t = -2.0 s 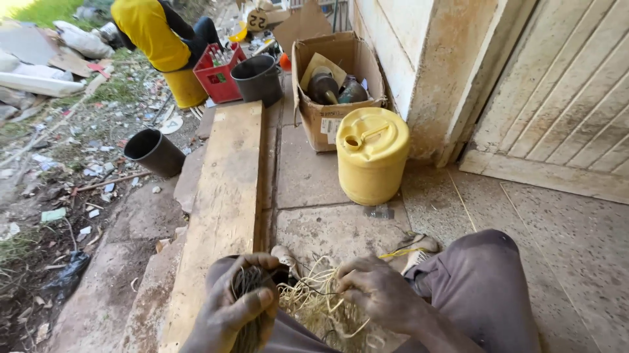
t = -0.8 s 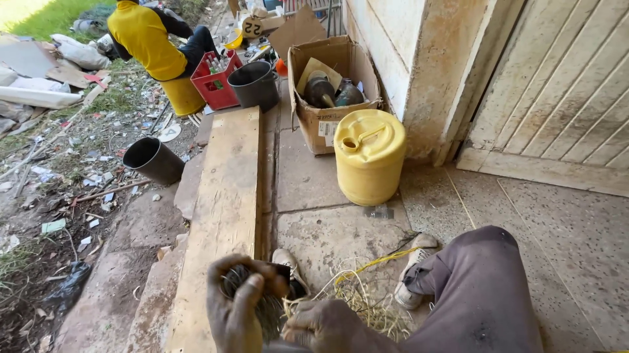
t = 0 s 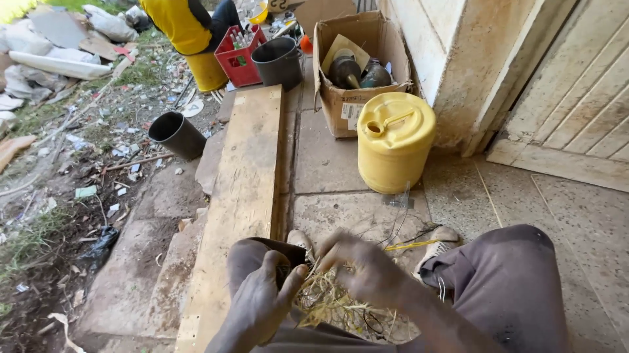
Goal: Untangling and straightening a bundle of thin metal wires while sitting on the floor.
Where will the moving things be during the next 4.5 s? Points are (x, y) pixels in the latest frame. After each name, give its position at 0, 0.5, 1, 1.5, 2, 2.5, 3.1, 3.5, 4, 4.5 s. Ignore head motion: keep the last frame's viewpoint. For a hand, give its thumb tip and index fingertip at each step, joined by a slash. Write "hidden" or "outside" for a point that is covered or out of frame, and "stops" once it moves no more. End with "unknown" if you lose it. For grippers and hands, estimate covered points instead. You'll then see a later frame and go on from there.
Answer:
coiled bundle of dark metal wire: (282, 276) (226, 272) (255, 278) (260, 273) (324, 257) (421, 214) (473, 231) (492, 206) (498, 179) (464, 190)
tangle of pale yellow wire strands: (334, 299) (339, 281) (344, 297) (347, 301) (347, 301) (360, 289) (366, 296) (351, 295) (348, 265) (342, 285)
left hand: (300, 270)/(283, 270) (243, 252)/(225, 248) (272, 267)/(256, 260) (273, 255)/(262, 248) (286, 243)/(311, 224) (399, 283)/(376, 264) (344, 207)/(362, 204) (267, 213)/(296, 208) (223, 265)/(199, 247) (401, 239)/(402, 248)
right hand: (340, 275)/(327, 276) (386, 244)/(389, 240) (376, 254)/(365, 262) (511, 182)/(519, 175) (323, 299)/(321, 259) (439, 204)/(401, 211) (486, 224)/(449, 224) (510, 190)/(481, 190) (521, 164)/(486, 166) (487, 178)/(446, 179)

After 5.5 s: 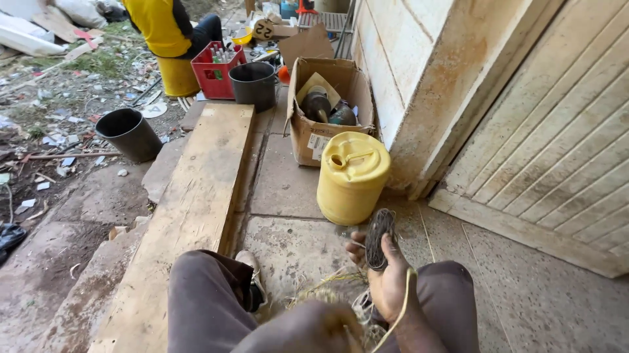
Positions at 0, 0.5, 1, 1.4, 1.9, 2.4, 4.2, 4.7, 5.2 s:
coiled bundle of dark metal wire: (378, 239) (322, 253) (276, 163) (278, 179) (272, 209) (285, 230) (143, 335) (193, 304) (213, 249)
tangle of pale yellow wire strands: (319, 299) (308, 307) (304, 239) (301, 257) (315, 321) (302, 332) stops
left hand: (341, 333)/(351, 331) (330, 232)/(327, 227) (249, 140)/(266, 150) (240, 145)/(267, 145) (249, 185)/(266, 180) (273, 212)/(284, 205) (98, 307)/(172, 292) (136, 268)/(192, 251) (226, 239)/(224, 242)
right hand: (387, 238)/(370, 228) (311, 283)/(341, 232) unknown

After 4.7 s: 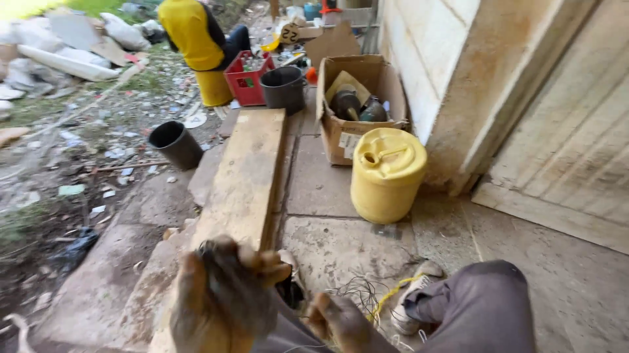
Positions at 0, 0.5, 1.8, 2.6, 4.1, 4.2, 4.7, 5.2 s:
coiled bundle of dark metal wire: (236, 289) (254, 244) (276, 294) (251, 266) (220, 304) (213, 317) (217, 309) (234, 290)
left hand: (188, 255)/(234, 242) (266, 234)/(263, 237) (296, 287)/(294, 277) (225, 230)/(233, 224) (207, 273)/(215, 260) (197, 283)/(205, 267) (207, 276)/(211, 265) (228, 258)/(232, 249)
right hand: (324, 299)/(308, 324) (325, 338)/outside (301, 332)/(296, 328) (316, 336)/(318, 326) (334, 305)/(334, 298) (337, 293)/(337, 287) (300, 289)/(297, 288) (322, 284)/(317, 278)

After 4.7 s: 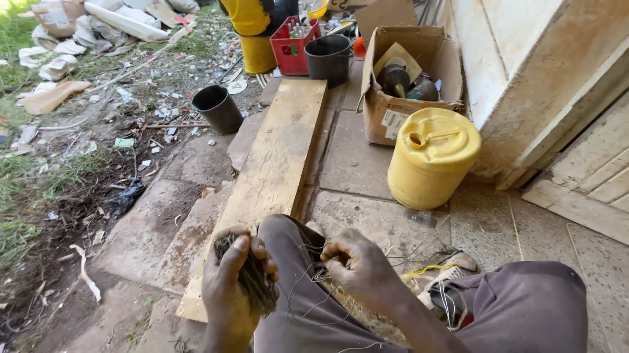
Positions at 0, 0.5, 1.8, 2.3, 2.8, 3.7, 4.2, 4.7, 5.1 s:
coiled bundle of dark metal wire: (251, 275) (267, 258) (266, 253) (285, 246) (312, 244) (244, 263) (291, 274) (253, 326) (246, 346)
left hand: (242, 242)/(245, 231) (262, 226)/(266, 217) (273, 226)/(264, 220) (304, 239)/(293, 232) (332, 241)/(308, 227) (247, 233)/(248, 218) (312, 259)/(309, 243) (274, 342)/(277, 314) outside/(267, 332)
right hand: (330, 264)/(326, 262) (354, 261)/(348, 255) (350, 319)/(348, 312) (344, 310)/(343, 300) (345, 308)/(357, 302) (368, 240)/(375, 214) unknown

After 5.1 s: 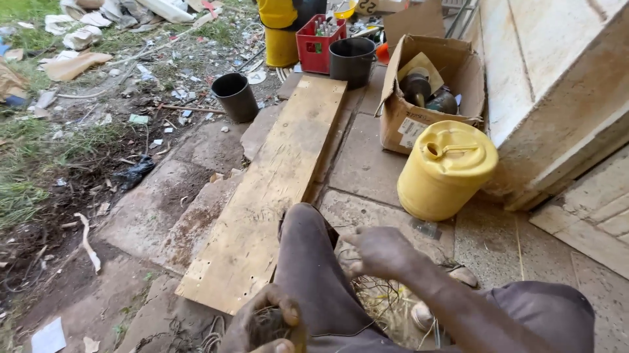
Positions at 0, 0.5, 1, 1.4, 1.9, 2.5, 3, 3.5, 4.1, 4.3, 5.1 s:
coiled bundle of dark metal wire: (269, 329) (160, 281) (171, 271) (178, 267) (295, 274) (341, 260) (296, 282) (291, 268) (340, 283) (356, 287) (358, 265)
left hand: (293, 344)/(289, 317) (155, 256)/(158, 237) (157, 237)/(164, 222) (160, 234)/(163, 214) (323, 276)/(313, 257) (373, 264)/(364, 243) (308, 273)/(297, 254) (297, 249)/(288, 240) (363, 286)/(353, 275) (376, 287)/(371, 275) (381, 263)/(371, 248)
right hand: (348, 276)/(344, 242) (479, 255)/(486, 247) (422, 256)/(425, 221) (352, 303)/(355, 290) (381, 273)/(378, 263) (395, 254)/(388, 238) (444, 217)/(439, 215) (429, 235)/(432, 227) (468, 220)/(469, 213) (484, 227)/(491, 221) (381, 305)/(372, 302)

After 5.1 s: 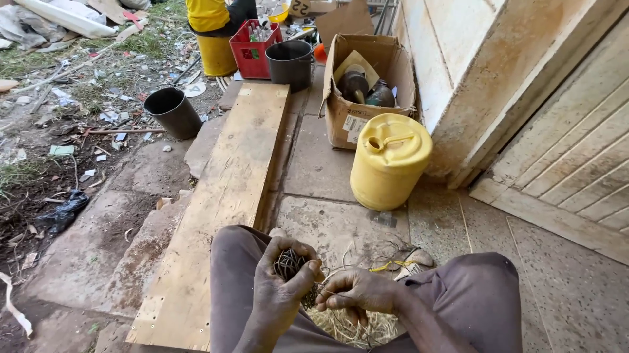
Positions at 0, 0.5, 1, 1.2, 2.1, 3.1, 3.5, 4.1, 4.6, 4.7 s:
coiled bundle of dark metal wire: (295, 275) (302, 286) (319, 270) (338, 241) (597, 248) hidden hidden (470, 288) (433, 250) (496, 240)
left hand: (317, 267)/(305, 255) (331, 284)/(316, 269) (329, 271)/(327, 249) (360, 298)/(334, 267) (317, 238)/(301, 219) (362, 251)/(370, 250) (378, 250)/(356, 224) (353, 248)/(360, 220) (332, 221)/(337, 211) (323, 226)/(321, 208)
right hand: (330, 306)/(323, 304) (336, 295)/(322, 282) (330, 297)/(314, 284) (339, 262)/(333, 251) outside/(560, 206) unknown

